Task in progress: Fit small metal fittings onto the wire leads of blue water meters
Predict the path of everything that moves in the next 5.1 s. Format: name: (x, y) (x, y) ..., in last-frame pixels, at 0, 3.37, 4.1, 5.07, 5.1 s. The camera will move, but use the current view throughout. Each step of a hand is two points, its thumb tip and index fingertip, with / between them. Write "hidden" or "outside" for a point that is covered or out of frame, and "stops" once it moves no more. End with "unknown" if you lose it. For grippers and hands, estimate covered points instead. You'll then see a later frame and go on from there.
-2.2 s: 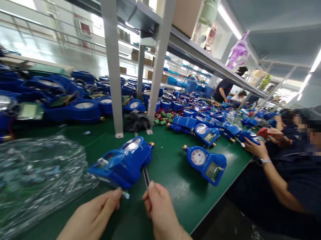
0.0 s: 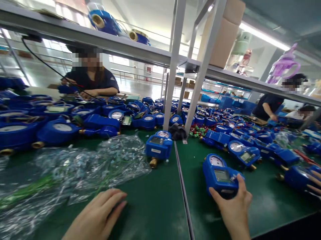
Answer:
blue water meter: (220, 177) (222, 171) (216, 170) (218, 168) (218, 168)
small seal fitting with green wire: hidden hidden (247, 192) (233, 195) (233, 195)
left hand: (118, 199)/(121, 191) (223, 188)/(224, 164) (204, 172)/(208, 175) (192, 180)/(190, 185) (192, 181)/(191, 186)

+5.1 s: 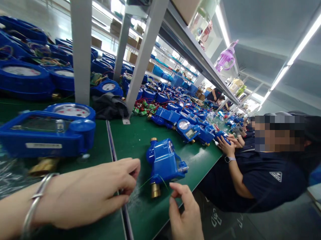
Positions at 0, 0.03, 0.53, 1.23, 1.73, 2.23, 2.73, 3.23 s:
small seal fitting with green wire: (182, 194) (182, 194) (174, 200) (176, 194) (173, 198) (172, 198) (171, 199) (169, 200)
left hand: (127, 196)/(122, 206) (127, 197)/(123, 208) (163, 193)/(145, 200) (164, 190)/(155, 201) (165, 194)/(156, 204) (164, 196)/(156, 207) (159, 196)/(152, 207) (165, 195)/(160, 205)
right hand: (174, 197)/(170, 187) (173, 198)/(169, 189) (179, 208)/(177, 193) (179, 196)/(176, 186) (176, 199)/(173, 190) (174, 201)/(172, 191) (175, 201)/(170, 193) (171, 201)/(168, 192)

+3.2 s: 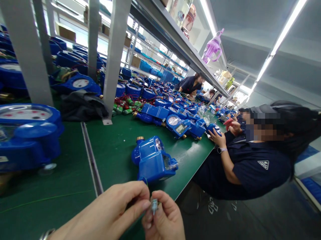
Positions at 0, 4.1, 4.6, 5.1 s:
small seal fitting with green wire: (154, 205) (153, 207) (147, 206) (146, 202)
left hand: (149, 201)/(144, 214) (157, 204)/(154, 209) (150, 204)/(140, 227) (149, 198)/(135, 221)
right hand: (157, 206)/(154, 197) (158, 204)/(150, 223) (151, 211)/(140, 223) unknown

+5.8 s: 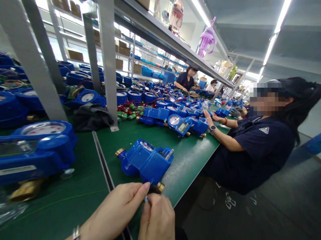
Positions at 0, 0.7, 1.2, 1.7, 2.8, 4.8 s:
blue water meter: (147, 162) (147, 162) (146, 164) (147, 164) (126, 189) (135, 184)
small seal fitting with green wire: (146, 199) (146, 196) (142, 193) (145, 194) hidden hidden
left hand: (151, 184)/(144, 206) (150, 181)/(144, 200) (149, 178)/(138, 198) (150, 175)/(141, 194) (111, 199)/(108, 177) unknown
right hand: (151, 205)/(144, 203) (151, 194)/(144, 206) (147, 200)/(140, 204) (144, 194)/(143, 203) (135, 203)/(156, 173) unknown

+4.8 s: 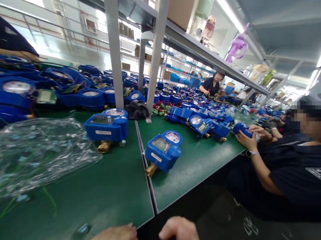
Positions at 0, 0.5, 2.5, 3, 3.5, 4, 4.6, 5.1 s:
small seal fitting with green wire: hidden (193, 210) (178, 193) (177, 190) (164, 166) (161, 170) (159, 173) (159, 173)

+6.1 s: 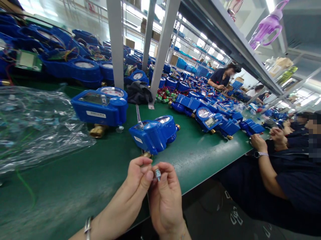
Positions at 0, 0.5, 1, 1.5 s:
small seal fitting with green wire: (158, 175) (156, 175) (153, 174) (151, 172)
left hand: (150, 170)/(151, 164) (152, 170)/(157, 171) (153, 173)/(156, 176) (150, 171)/(154, 173)
right hand: (164, 174)/(161, 168) (160, 174)/(161, 163) (156, 180)/(150, 186) (155, 179)/(150, 184)

